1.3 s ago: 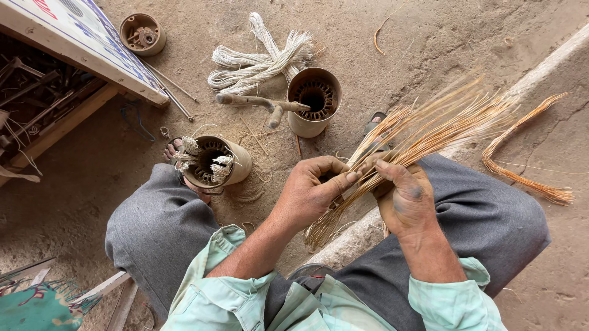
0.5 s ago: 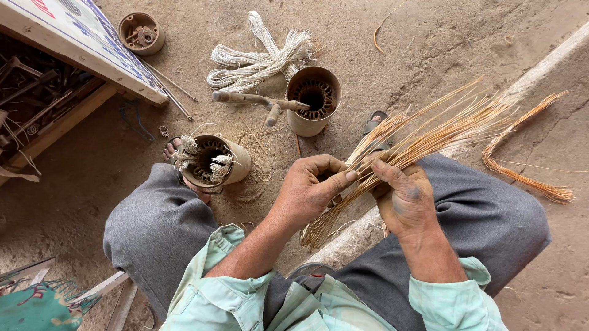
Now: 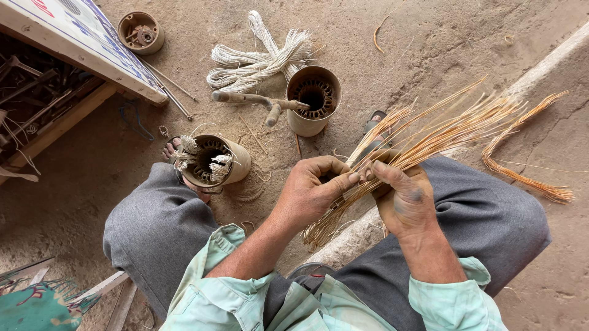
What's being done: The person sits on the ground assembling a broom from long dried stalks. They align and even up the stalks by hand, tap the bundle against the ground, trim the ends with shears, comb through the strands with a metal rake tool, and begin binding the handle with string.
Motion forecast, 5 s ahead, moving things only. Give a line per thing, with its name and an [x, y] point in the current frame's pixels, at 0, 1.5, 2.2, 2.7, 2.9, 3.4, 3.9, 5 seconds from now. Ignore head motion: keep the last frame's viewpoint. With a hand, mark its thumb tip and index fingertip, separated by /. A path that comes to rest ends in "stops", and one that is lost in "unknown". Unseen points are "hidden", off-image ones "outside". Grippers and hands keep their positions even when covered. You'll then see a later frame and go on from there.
bundle of copper wire strands: [398, 160] [397, 162] [397, 162] [393, 163] [394, 154] [374, 113] [377, 146] hidden
left hand: [357, 176]/[354, 180] [361, 181]/[357, 186] [359, 180]/[355, 186] [358, 178]/[355, 180] [360, 188]/[353, 179] [334, 162]/[341, 172] [371, 202]/[360, 177] [20, 194]/[24, 192]
right hand: [378, 169]/[377, 154] [385, 173]/[375, 154] [376, 169]/[373, 163] [375, 160]/[374, 155] [378, 151]/[372, 154] [372, 153]/[370, 146] [392, 126]/[388, 123] unknown

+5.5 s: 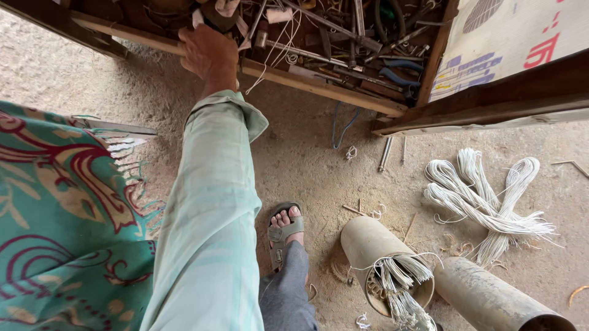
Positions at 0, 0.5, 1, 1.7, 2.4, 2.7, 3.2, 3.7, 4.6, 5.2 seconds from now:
notched metal gauge plate: hidden hidden [424, 256] outside outside outside outside outside outside outside
left hand: [226, 35]/[204, 28] outside [331, 277]/[327, 279] outside outside outside outside outside outside outside

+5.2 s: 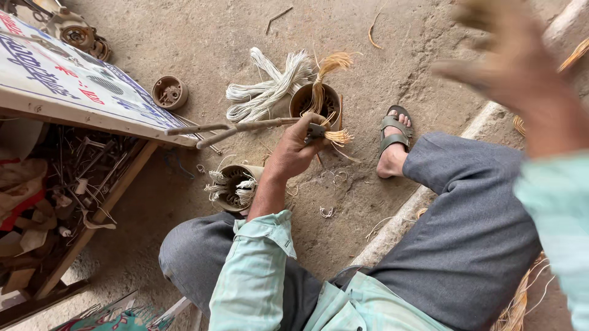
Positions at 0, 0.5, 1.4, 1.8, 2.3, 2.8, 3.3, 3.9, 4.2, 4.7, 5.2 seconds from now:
bundle of copper wire strands: [327, 110] [324, 115] [326, 123] [326, 123] [326, 123] [326, 123] [333, 115] [342, 122] [348, 127] [342, 126] [342, 133]
notched metal gauge plate: [315, 131] [305, 133] [296, 187] [307, 196] [322, 209] stops
large metal scissors: hidden hidden hidden hidden hidden hidden outside [372, 79] [382, 108] [371, 113] [369, 120]
left hand: [330, 140]/[327, 128] [323, 137]/[319, 128] [285, 154]/[283, 151] [327, 199]/[325, 196] [306, 157]/[308, 150] [320, 145]/[319, 134] [312, 116]/[317, 110] [325, 95]/[333, 95] [333, 103]/[336, 93] [329, 98]/[330, 93] [338, 109]/[334, 107]
right hand: [439, 79]/[467, 13] [313, 92]/[310, 86] [355, 113]/[360, 84] [552, 185]/[555, 179] [503, 250]/[500, 250] [492, 235]/[499, 233] [557, 189]/[555, 185] [382, 110]/[406, 101] [399, 143]/[411, 123] [384, 145]/[400, 139] [380, 147]/[399, 142]

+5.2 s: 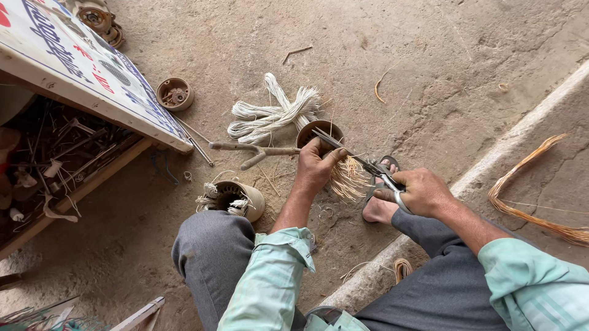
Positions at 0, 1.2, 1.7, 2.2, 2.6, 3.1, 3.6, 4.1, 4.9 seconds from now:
left hand: [345, 150]/[340, 148] [343, 147]/[335, 153] [327, 141]/[330, 140] [344, 150]/[337, 148] [342, 152]/[336, 153] [343, 151]/[336, 152] [341, 147]/[333, 151] [330, 144]/[335, 140] [347, 149]/[339, 151]

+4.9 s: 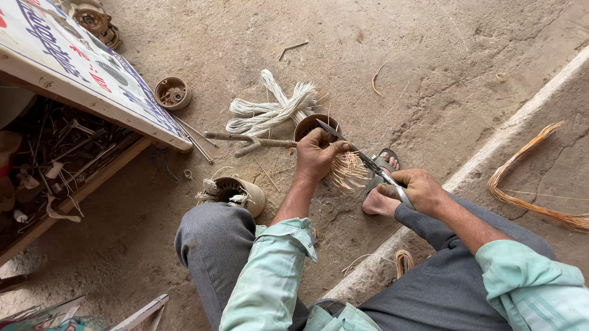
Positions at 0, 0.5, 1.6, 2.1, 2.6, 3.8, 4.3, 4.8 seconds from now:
notched metal gauge plate: hidden hidden hidden hidden [303, 227] hidden [251, 175] [252, 186]
large metal scissors: [370, 163] [368, 164] [560, 229] hidden hidden hidden hidden hidden
left hand: [346, 142]/[337, 144] [342, 141]/[335, 144] [304, 151]/[301, 152] [304, 182]/[296, 177] [313, 233]/[300, 238] [289, 192]/[284, 194] [252, 186]/[248, 174] [259, 187]/[258, 173]
right hand: [379, 189]/[393, 193] [376, 190]/[389, 193] [531, 259]/[533, 264] [479, 299]/[484, 299] unknown

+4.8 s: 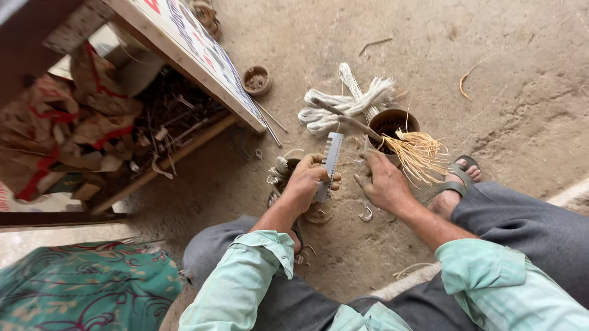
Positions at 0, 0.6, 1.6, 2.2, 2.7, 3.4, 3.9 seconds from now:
notched metal gauge plate: [329, 165] [330, 178] [349, 196] [356, 190] [357, 198] stops
left hand: [328, 173]/[328, 160] [332, 170]/[334, 163] [353, 189]/[357, 185] [351, 194]/[354, 193] [355, 201]/[355, 179] [362, 198]/[368, 181] [362, 199]/[366, 190]
right hand: [357, 177]/[361, 154] [354, 186]/[351, 167] [373, 189]/[369, 190] [372, 191]/[367, 188] [375, 188]/[370, 185] [378, 191]/[372, 191] [376, 191]/[371, 191]

